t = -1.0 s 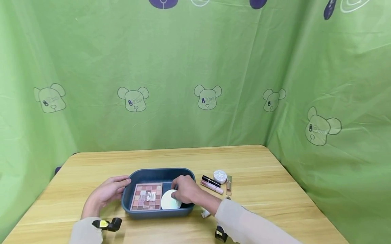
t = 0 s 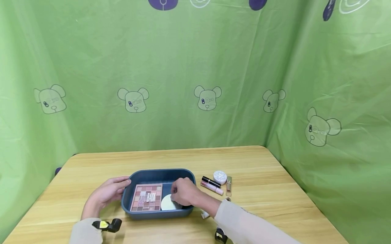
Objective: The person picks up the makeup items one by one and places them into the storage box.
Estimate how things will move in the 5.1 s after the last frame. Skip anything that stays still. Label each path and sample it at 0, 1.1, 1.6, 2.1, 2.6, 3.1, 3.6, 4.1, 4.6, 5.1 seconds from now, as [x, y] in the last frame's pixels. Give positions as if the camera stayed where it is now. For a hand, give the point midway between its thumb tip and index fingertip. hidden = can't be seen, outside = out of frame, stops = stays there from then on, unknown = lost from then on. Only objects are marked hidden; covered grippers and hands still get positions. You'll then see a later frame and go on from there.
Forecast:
right hand: [182, 195] [191, 175] [199, 167] [212, 163] [223, 167] [227, 172] [227, 174] [227, 173] [226, 170] [225, 169]

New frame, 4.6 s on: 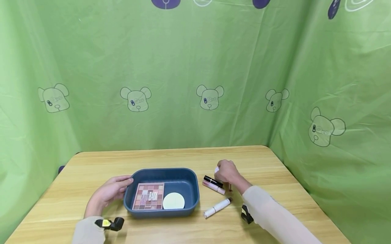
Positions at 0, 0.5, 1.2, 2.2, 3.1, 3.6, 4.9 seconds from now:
small white round jar: [219, 171] [219, 170] [218, 170] [215, 167] [195, 165] [185, 171] [180, 184]
right hand: [228, 170] [227, 169] [227, 170] [223, 166] [203, 165] [193, 170] [188, 183]

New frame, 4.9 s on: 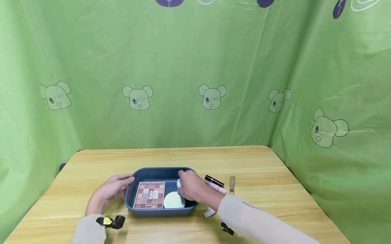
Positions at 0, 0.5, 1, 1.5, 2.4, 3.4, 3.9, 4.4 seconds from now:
small white round jar: [181, 184] [180, 185] [180, 185] [180, 186] [172, 185] stops
right hand: [189, 182] [189, 183] [189, 180] [190, 186] [183, 185] [180, 185] [183, 178] [192, 168]

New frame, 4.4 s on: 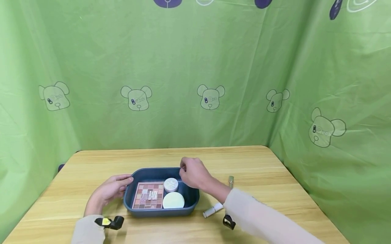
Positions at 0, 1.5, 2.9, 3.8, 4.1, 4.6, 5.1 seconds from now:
pink lip gloss tube: [212, 186] [212, 186] [205, 185] [203, 185] [203, 185] [201, 179] [200, 173]
right hand: [191, 168] [215, 178] [215, 184] [214, 185] [213, 185] [213, 178] [212, 174]

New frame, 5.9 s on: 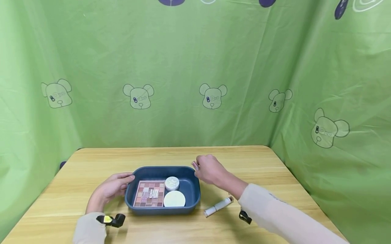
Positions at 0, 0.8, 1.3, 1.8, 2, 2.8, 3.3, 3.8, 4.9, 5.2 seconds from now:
pink lip gloss tube: [195, 166] [188, 172] [189, 181] [190, 188] [191, 192] hidden hidden hidden hidden hidden
right hand: [207, 169] [196, 170] [194, 174] [194, 178] [194, 181] [193, 185] [192, 180] [192, 181] [197, 191] [198, 192]

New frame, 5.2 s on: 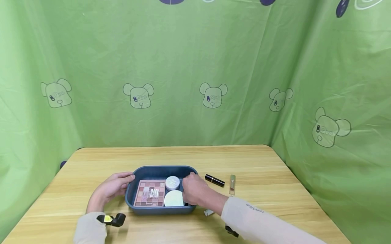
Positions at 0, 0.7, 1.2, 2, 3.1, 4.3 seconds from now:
right hand: [198, 191] [194, 181] [198, 170] [211, 165] [220, 177] [221, 180]

